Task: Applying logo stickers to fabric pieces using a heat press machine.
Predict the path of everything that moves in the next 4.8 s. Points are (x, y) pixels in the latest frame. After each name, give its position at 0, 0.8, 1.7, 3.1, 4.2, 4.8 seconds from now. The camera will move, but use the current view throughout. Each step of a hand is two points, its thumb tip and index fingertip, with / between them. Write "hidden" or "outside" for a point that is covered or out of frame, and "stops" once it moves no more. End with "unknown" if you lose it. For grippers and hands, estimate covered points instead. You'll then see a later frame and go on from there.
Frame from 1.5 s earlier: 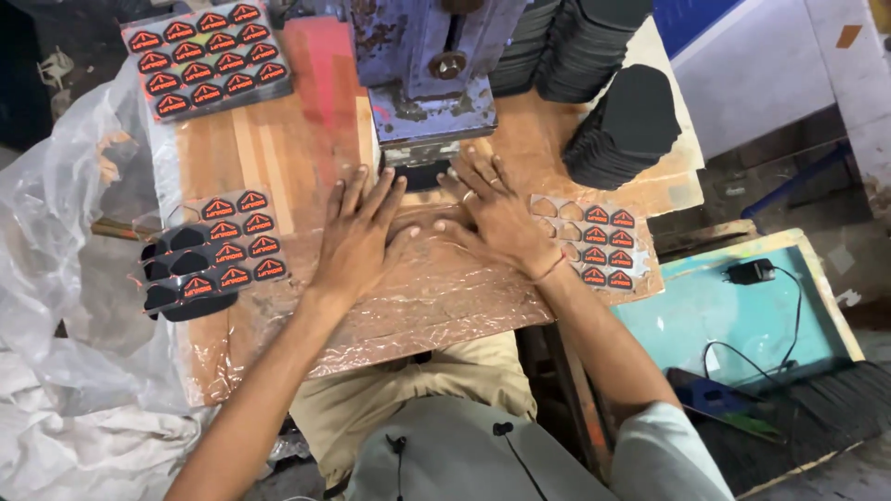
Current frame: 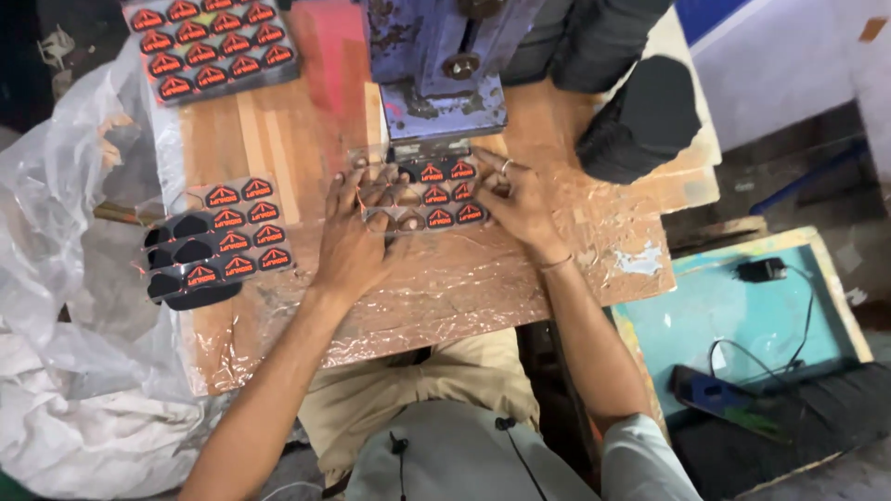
clear sheet of orange logo stickers: (422, 192) (420, 193) (424, 182) (425, 190) (230, 274) (230, 274)
clear sheet of orange logo stickers: (219, 241) (219, 241) (416, 251) (588, 239) stops
black fabric piece: (192, 262) (192, 262) (390, 237) hidden hidden hidden
left hand: (412, 226)/(402, 181) (411, 225)/(403, 177) (348, 254)/(311, 193) (434, 161)/(412, 115) (412, 214)/(392, 156) (416, 217)/(401, 167)
right hand: (476, 192)/(473, 149) (474, 192)/(473, 153) (458, 255)/(434, 237) (640, 236)/(663, 213) (430, 228)/(444, 167) (487, 232)/(512, 186)

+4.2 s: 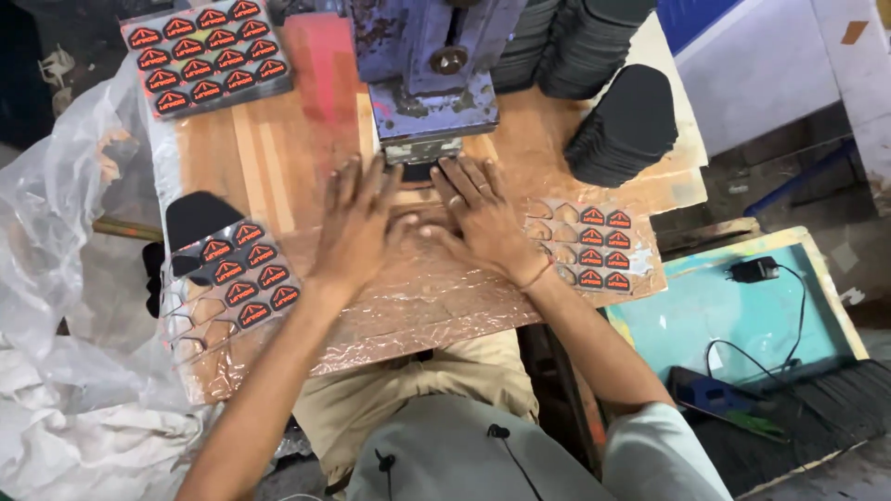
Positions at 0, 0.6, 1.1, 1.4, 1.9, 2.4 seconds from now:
clear sheet of orange logo stickers: (576, 246) (576, 246) (516, 236) (422, 196) stops
left hand: (408, 220)/(386, 164) (411, 224)/(395, 175) (410, 231)/(394, 185) (395, 230)/(393, 179) (391, 224)/(395, 176) (389, 233)/(398, 176)
right hand: (426, 234)/(438, 173) (482, 235)/(505, 189) (563, 226)/(561, 215) (468, 192)/(462, 161) (465, 185)/(470, 151) (469, 187)/(474, 152)

